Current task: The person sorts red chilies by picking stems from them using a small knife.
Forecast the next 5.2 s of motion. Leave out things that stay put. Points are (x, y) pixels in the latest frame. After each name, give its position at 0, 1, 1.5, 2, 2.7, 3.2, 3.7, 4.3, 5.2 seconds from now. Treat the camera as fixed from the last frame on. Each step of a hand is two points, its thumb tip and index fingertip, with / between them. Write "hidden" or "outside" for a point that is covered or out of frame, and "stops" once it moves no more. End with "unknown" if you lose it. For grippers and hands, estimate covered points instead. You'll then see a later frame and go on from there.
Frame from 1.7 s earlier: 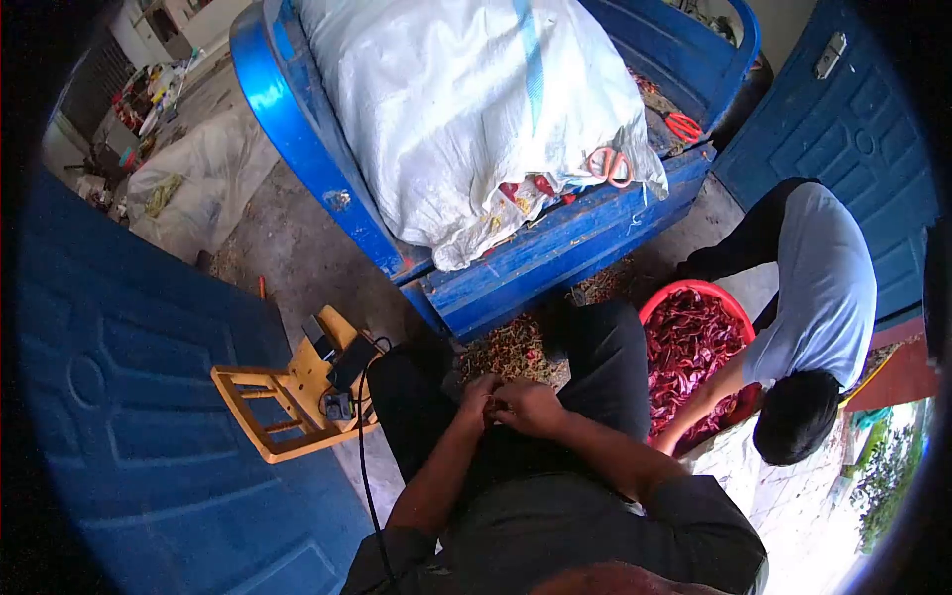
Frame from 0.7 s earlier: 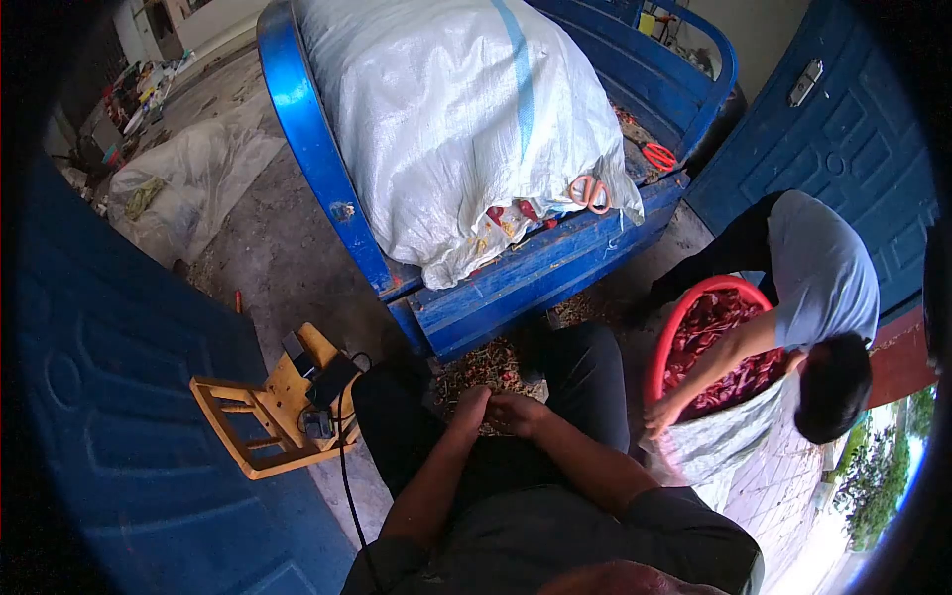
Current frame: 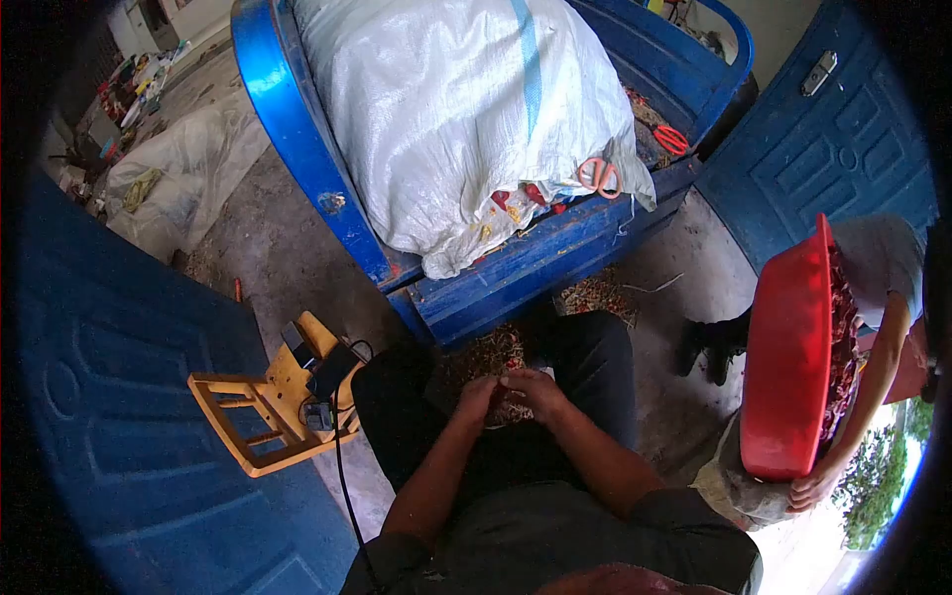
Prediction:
pink-handled scissors: (601, 176) (601, 176) (601, 176) (601, 176) (601, 176) (601, 176) (601, 176) (594, 173) (557, 410)
dried red chili: (498, 393) (505, 385) (509, 380) (512, 375) (520, 358) (516, 362) (496, 365) (498, 363) (492, 373)
left hand: (491, 375)/(502, 385) (503, 375)/(510, 379) (505, 372)/(514, 375) (505, 370)/(509, 373) (512, 363)/(517, 363) (510, 369)/(515, 368) (494, 366)/(502, 365) (491, 364)/(497, 367) (487, 375)/(493, 374)
right hand: (504, 379)/(503, 381) (512, 362)/(510, 367) (521, 356)/(519, 368) (526, 351)/(518, 360) (534, 343)/(529, 347) (528, 355)/(532, 360) (554, 312)/(554, 312) (587, 182)/(611, 190) (547, 420)/(550, 415)

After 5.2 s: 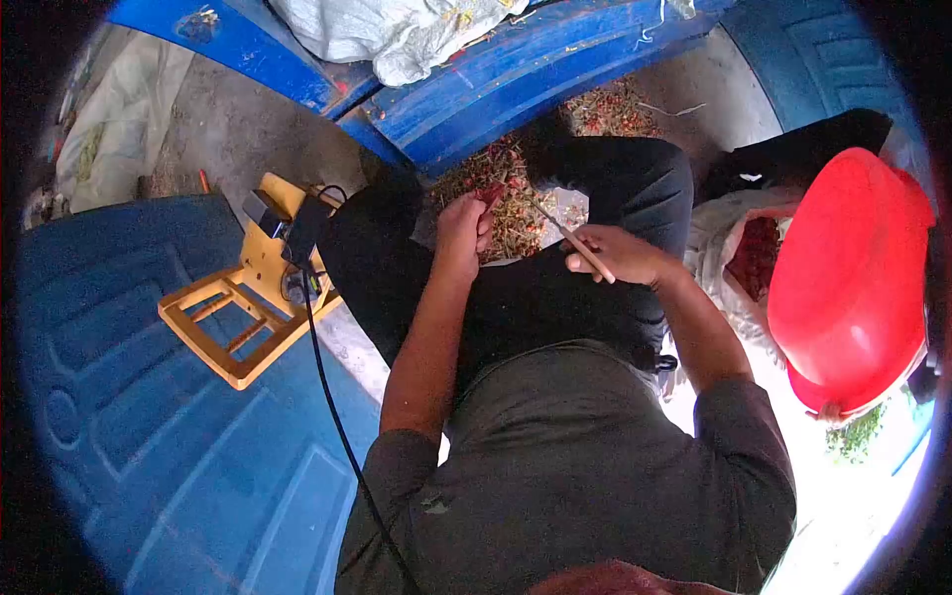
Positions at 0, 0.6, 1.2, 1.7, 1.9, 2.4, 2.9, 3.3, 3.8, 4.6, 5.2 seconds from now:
pink-handled scissors: (577, 245) (565, 221) (567, 215) (568, 216) (570, 217) (573, 217) (570, 219) (569, 224) (578, 217) outside outside
dried red chili: (489, 196) (490, 191) (492, 191) (495, 192) (496, 192) (496, 192) (493, 191) (495, 192) (498, 195) (490, 196) (514, 225)
left hand: (482, 201)/(490, 199) (484, 192)/(491, 198) (484, 199)/(491, 199) (485, 198)/(491, 201) (486, 200)/(496, 198) (488, 199)/(492, 202) (487, 200)/(490, 203) (488, 197)/(491, 201) (489, 199)/(497, 200) (483, 199)/(491, 196) (507, 221)/(510, 230)
right hand: (565, 261)/(567, 251) (546, 242)/(549, 228) (553, 236)/(552, 222) (555, 238)/(550, 224) (560, 239)/(554, 224) (563, 238)/(558, 227) (558, 239)/(564, 228) (556, 227)/(572, 228) (567, 228)/(570, 222) outside (526, 214)/(524, 205)

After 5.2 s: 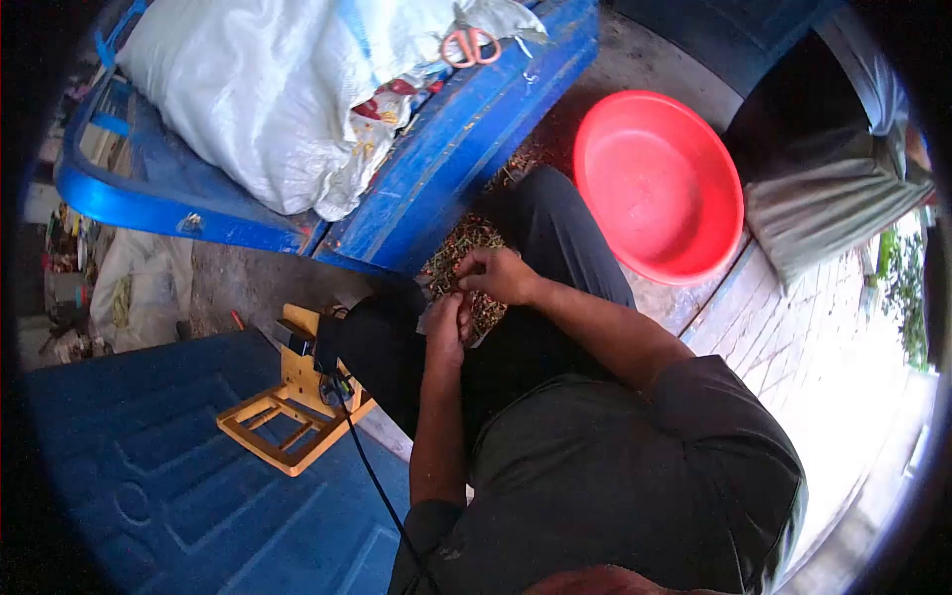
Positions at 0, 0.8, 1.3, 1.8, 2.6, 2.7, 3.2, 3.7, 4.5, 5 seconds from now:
dried red chili: (460, 296) (638, 204) (644, 221) stops
small dried red chili: hidden hidden hidden hidden hidden hidden hidden (399, 113) (464, 311) (454, 296)
right hand: (468, 283)/(466, 277) (567, 234)/(571, 215) (511, 311)/(512, 301) (433, 185)/(435, 184) (407, 101)/(410, 85) (407, 97)/(410, 90) (384, 110)/(381, 93) (396, 120)/(399, 110) (474, 308)/(467, 298) (458, 294)/(466, 280)

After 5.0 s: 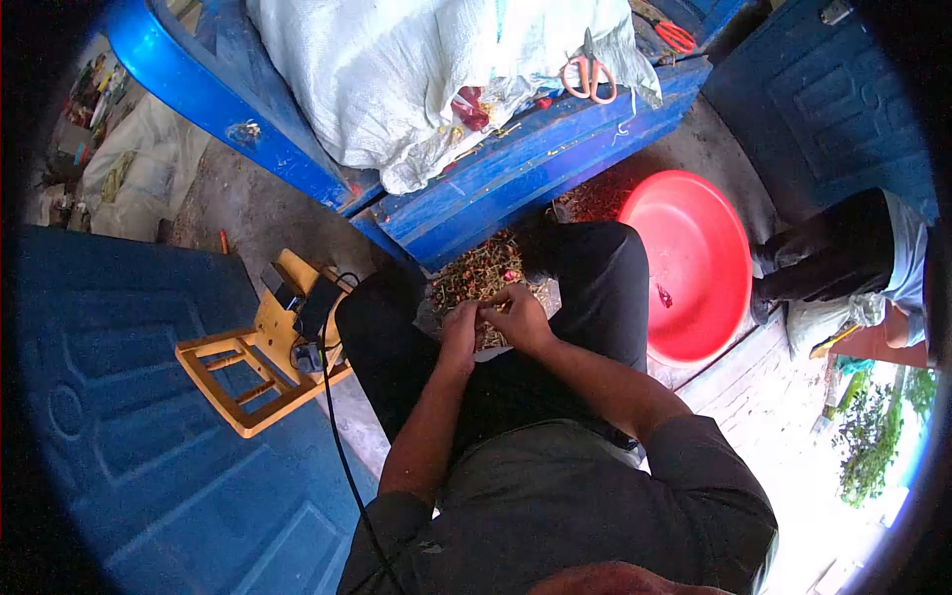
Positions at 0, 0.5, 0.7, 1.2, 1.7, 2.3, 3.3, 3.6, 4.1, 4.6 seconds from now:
pink-handled scissors: (589, 74) (589, 74) (585, 68) (573, 256) (533, 335) (523, 324) (529, 330) stops
right hand: (486, 315)/(497, 302) (568, 135)/(581, 127) (575, 77)/(599, 59) (548, 284)/(552, 265) (519, 366)/(531, 326) (517, 328)/(523, 313) (515, 341)/(526, 317) (516, 354)/(531, 322) (521, 335)/(531, 323) (523, 335)/(537, 331)

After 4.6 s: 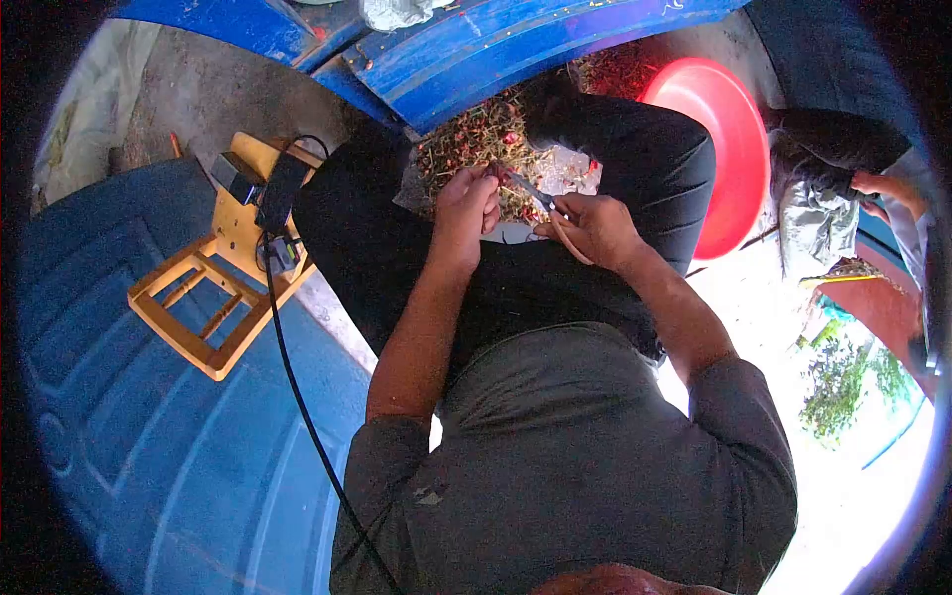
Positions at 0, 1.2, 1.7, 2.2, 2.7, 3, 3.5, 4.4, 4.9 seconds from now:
pink-handled scissors: (555, 214) (551, 223) (557, 215) (573, 166) (774, 168) outside outside outside outside
small dried red chili: (497, 173) (504, 175) (512, 181) (526, 193) hidden hidden hidden hidden hidden
dark red dried chili: outside outside outside outside outside outside outside (497, 224) (491, 216)
left hand: (494, 180)/(496, 177) (497, 180)/(505, 179) (505, 184)/(513, 183) (520, 196)/(525, 193) (523, 198)/(527, 196) (508, 200)/(514, 195) (502, 194)/(508, 193) (492, 189)/(505, 189) (474, 188)/(488, 189)
right hand: (551, 222)/(568, 217) (529, 229)/(545, 221) (530, 216)/(547, 218) (546, 191)/(561, 174) (759, 154)/(767, 159) outside outside (509, 240)/(494, 202) (495, 239)/(499, 204)

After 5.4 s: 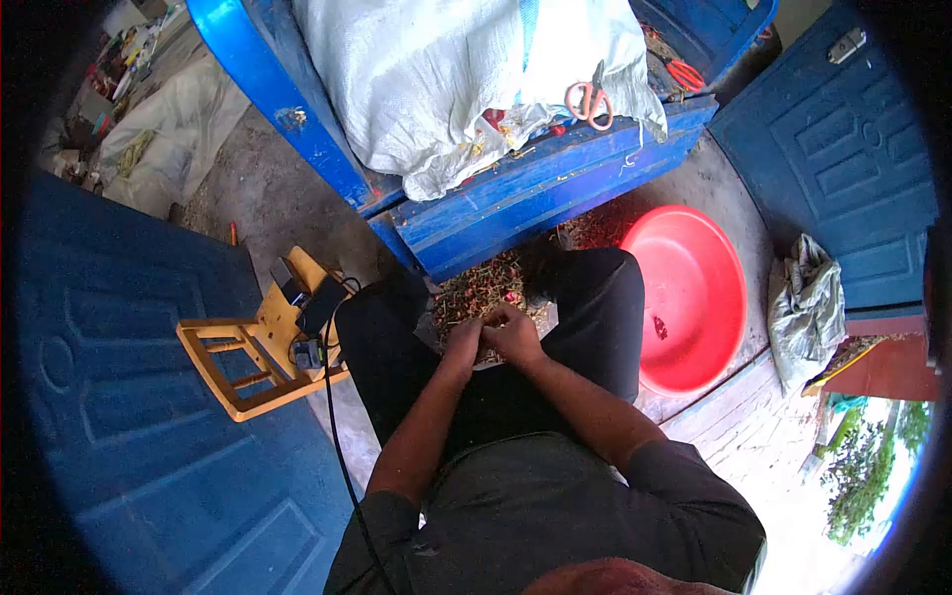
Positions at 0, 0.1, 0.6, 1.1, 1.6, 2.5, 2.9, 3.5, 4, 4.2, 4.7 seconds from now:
dark red dried chili: (488, 323) (487, 326) (482, 320) (487, 307) (480, 310) (495, 292) (480, 306) (494, 301) (647, 235) hidden hidden
left hand: (477, 317)/(487, 325) (481, 320)/(491, 328) (478, 321)/(484, 327) (484, 310)/(489, 314) (480, 315)/(481, 318) (489, 299)/(491, 296) (476, 311)/(480, 306) (488, 309)/(494, 306) (492, 315)/(496, 316) (478, 317)/(483, 316) (472, 319)/(475, 320)
right hand: (485, 329)/(491, 318) (486, 326)/(486, 320) (483, 316)/(483, 307) (498, 296)/(494, 298) (484, 305)/(485, 309) (511, 277)/(508, 283) (533, 264)/(532, 267) (511, 296)/(510, 287) (628, 225)/(633, 209) (507, 137)/(525, 125) (513, 142)/(526, 130)

